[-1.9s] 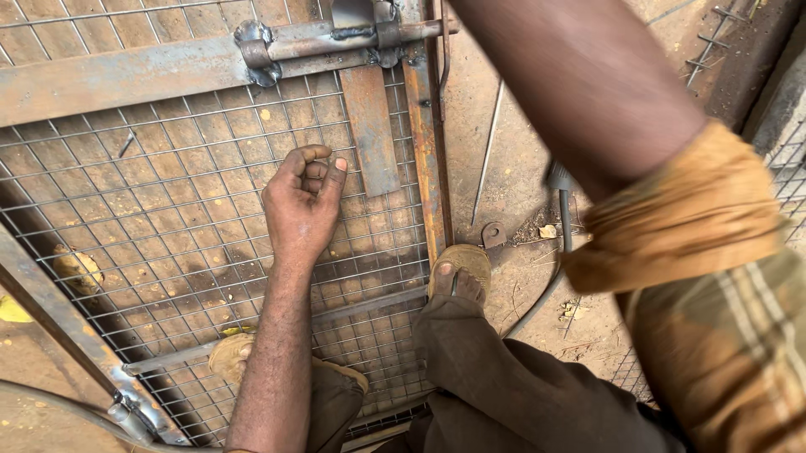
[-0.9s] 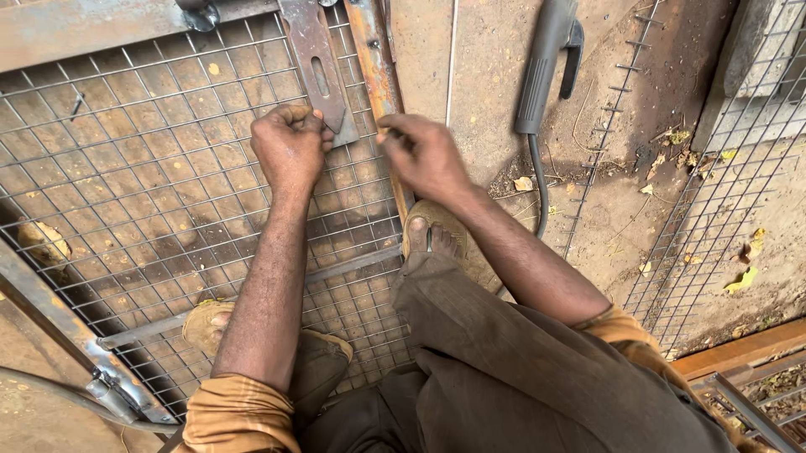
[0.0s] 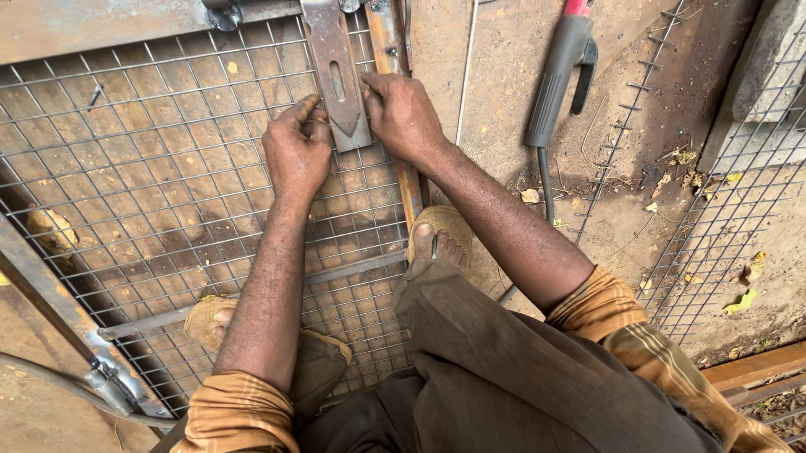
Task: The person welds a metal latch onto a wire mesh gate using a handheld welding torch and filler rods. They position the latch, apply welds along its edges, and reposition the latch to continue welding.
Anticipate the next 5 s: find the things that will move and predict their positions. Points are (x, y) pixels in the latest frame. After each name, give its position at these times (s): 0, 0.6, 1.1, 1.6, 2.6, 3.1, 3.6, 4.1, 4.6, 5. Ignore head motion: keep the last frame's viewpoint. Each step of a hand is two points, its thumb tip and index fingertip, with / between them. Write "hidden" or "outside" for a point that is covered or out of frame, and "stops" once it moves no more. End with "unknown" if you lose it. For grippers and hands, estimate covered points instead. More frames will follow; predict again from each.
flat rectangular steel plate: (343, 88) (340, 88) (339, 86) (341, 88) (340, 88) (339, 90) (339, 90) (339, 90) (325, 71) (327, 69)
red and black welding electrode holder with rod: (559, 73) (559, 73) (559, 73) (559, 73) (559, 73) (567, 64) (559, 74) (565, 56) (589, 59) (752, 162)
left hand: (318, 120)/(314, 96) (327, 123)/(315, 87) (329, 123)/(317, 89) (320, 111)/(311, 82) (323, 118)/(315, 95) (330, 102)/(318, 94) (290, 21)/(278, 15) (335, 82)/(299, 69) (362, 115)/(309, 95) (361, 109)/(310, 92)
right hand: (370, 93)/(365, 76) (363, 89)/(357, 87) (363, 88)/(354, 77) (364, 91)/(357, 73) (368, 111)/(362, 92) (540, 82)/(544, 68) (543, 107)/(546, 96) (540, 92)/(584, 65) (560, 86)/(602, 67) (732, 202)/(752, 148)

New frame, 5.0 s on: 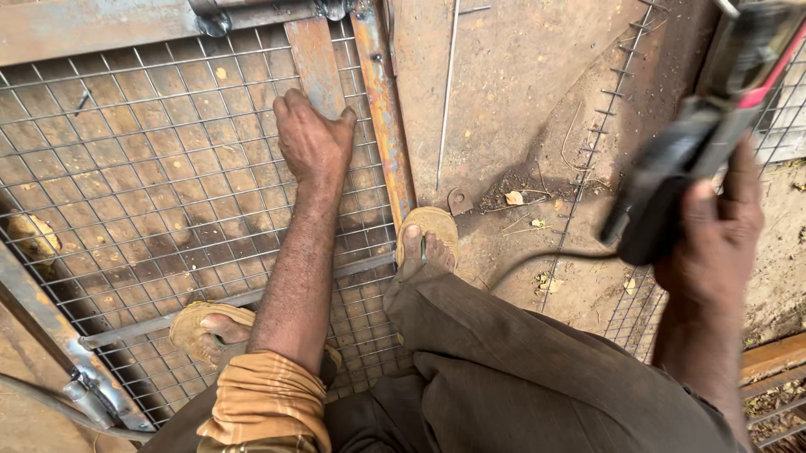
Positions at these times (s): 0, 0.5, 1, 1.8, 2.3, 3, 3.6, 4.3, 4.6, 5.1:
flat rectangular steel plate: (316, 73) (314, 75) (328, 77) (328, 86) (324, 71) (327, 86) (326, 80) (327, 71) (326, 72) (323, 64)
red and black welding electrode holder with rod: (705, 132) (548, 164) (529, 143) (516, 168) (487, 216) (467, 211) (471, 215) (473, 214) (476, 211) (473, 207)
left hand: (349, 114)/(300, 97) (349, 118)/(303, 102) (360, 122)/(313, 106) (357, 119)/(313, 109) (359, 114)/(318, 104) (353, 110)/(319, 103) (358, 114)/(319, 107) (356, 114)/(319, 105) stops
right hand: (694, 178)/(709, 132) (492, 242)/(583, 146) (463, 226)/(549, 129) (464, 242)/(538, 151) (463, 283)/(504, 213) (454, 280)/(483, 213) (457, 284)/(483, 216) (453, 281)/(484, 215) (455, 282)/(486, 215) (455, 276)/(486, 206)

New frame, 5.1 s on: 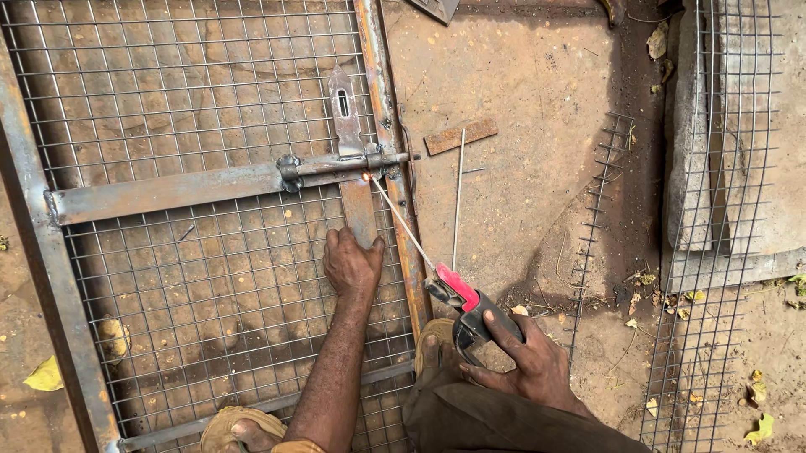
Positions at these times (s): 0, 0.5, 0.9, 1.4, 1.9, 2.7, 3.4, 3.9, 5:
flat rectangular steel plate: (360, 214) (346, 227) (348, 229) (342, 225) (344, 230) (343, 235) (340, 222) (340, 221) (341, 230)
red and black welding electrode holder with rod: (476, 311) (553, 335) (533, 351) (523, 357) (518, 362) (511, 376) (509, 372) (497, 367) (495, 376)
left hand: (381, 244)/(353, 238) (346, 227)/(323, 229) (350, 229)/(326, 230) (348, 232)/(322, 234) (348, 240)/(325, 243) (349, 238)/(323, 239) (341, 229)/(317, 230) (345, 233)/(325, 240) (348, 239)/(323, 243)
right hand: (469, 375)/(487, 310) (534, 404)/(570, 327) (523, 414)/(547, 343) (520, 421)/(539, 350) (516, 434)/(532, 358) (540, 442)/(528, 367) (497, 444)/(527, 367) (493, 442)/(518, 364) (496, 449)/(513, 369)

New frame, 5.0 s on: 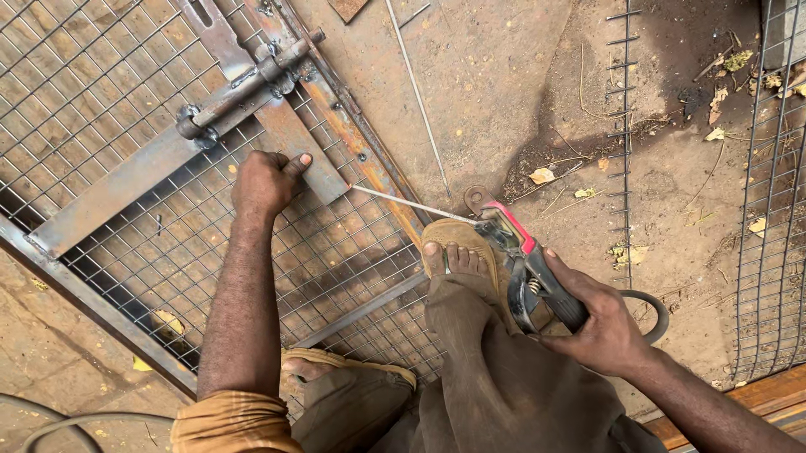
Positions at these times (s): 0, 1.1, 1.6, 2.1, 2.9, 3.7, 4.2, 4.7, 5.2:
flat rectangular steel plate: (302, 150) (299, 153) (296, 156) (296, 156) (299, 150) (293, 157) (277, 165) stops
red and black welding electrode holder with rod: (529, 262) (524, 257) (536, 252) (530, 253) (532, 254) (555, 219) (591, 145) (421, 197) (344, 394)
left hand: (312, 159)/(292, 172) (310, 163)/(294, 179) (304, 157)/(284, 173) (304, 159)/(286, 173) (310, 159)/(292, 170) (308, 156)/(291, 170) (252, 213)/(242, 204) (237, 262)/(221, 238) (267, 249)/(241, 228)
right hand: (543, 339)/(549, 250) (544, 337)/(547, 246) (550, 327)/(557, 238) (548, 330)/(552, 238) (550, 331)/(553, 240) (541, 299)/(586, 206) (584, 211)/(588, 176) (445, 325)/(444, 153) outside/(355, 404)

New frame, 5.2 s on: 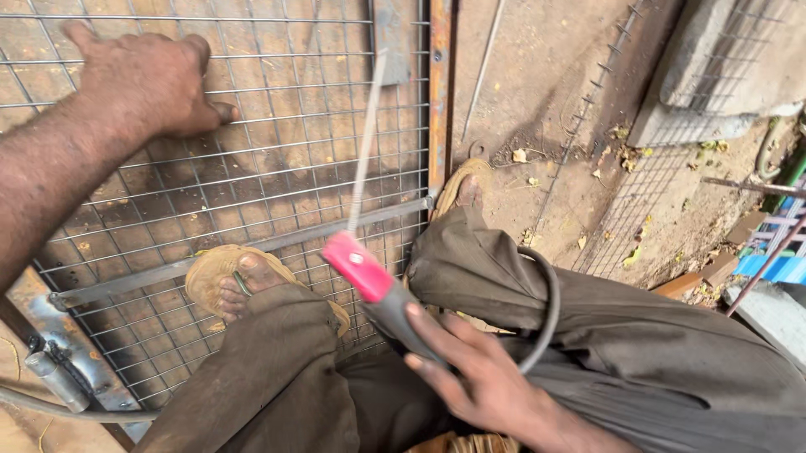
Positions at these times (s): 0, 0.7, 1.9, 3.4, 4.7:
red and black welding electrode holder with rod: (388, 302) (365, 296) (365, 293) (367, 292) (363, 298)
left hand: (226, 121)/(187, 73) (229, 134)/(192, 66) (230, 138)/(200, 64) (232, 137)/(211, 70) (222, 134)/(192, 65)
right hand: (418, 368)/(419, 307) (392, 360)/(390, 297) (389, 353)/(391, 295) (388, 349)/(393, 293) (395, 360)/(391, 296)

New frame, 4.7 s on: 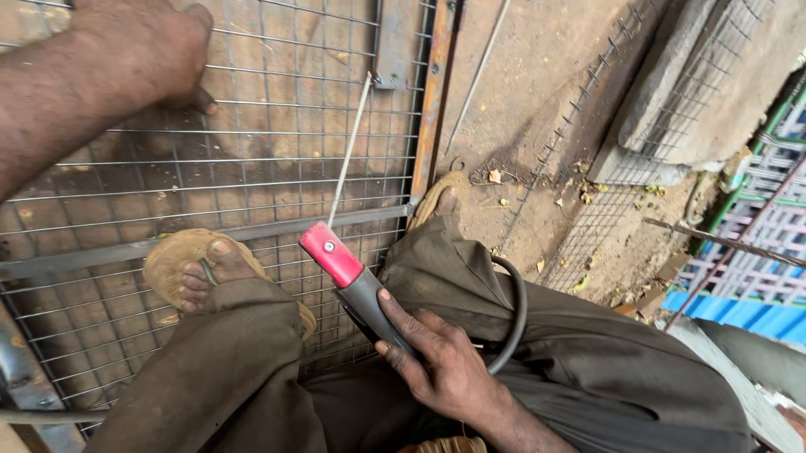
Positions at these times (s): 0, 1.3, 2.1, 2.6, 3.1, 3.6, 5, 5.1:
red and black welding electrode holder with rod: (356, 289) (361, 291) (366, 289) (356, 304) (355, 294) (352, 295) (744, 210) (736, 180)
left hand: (211, 110)/(185, 34) (214, 115)/(195, 36) (221, 121)/(196, 39) (216, 119)/(197, 47) (195, 111)/(172, 36) (198, 114)/(171, 38) (201, 121)/(177, 47) (203, 122)/(177, 51)
right hand: (384, 352)/(385, 289) (385, 350)/(391, 292) (387, 349)/(392, 290) (381, 359)/(385, 304) (380, 359)/(382, 294) (377, 358)/(379, 296) (692, 268)/(719, 235) (701, 234)/(724, 208)

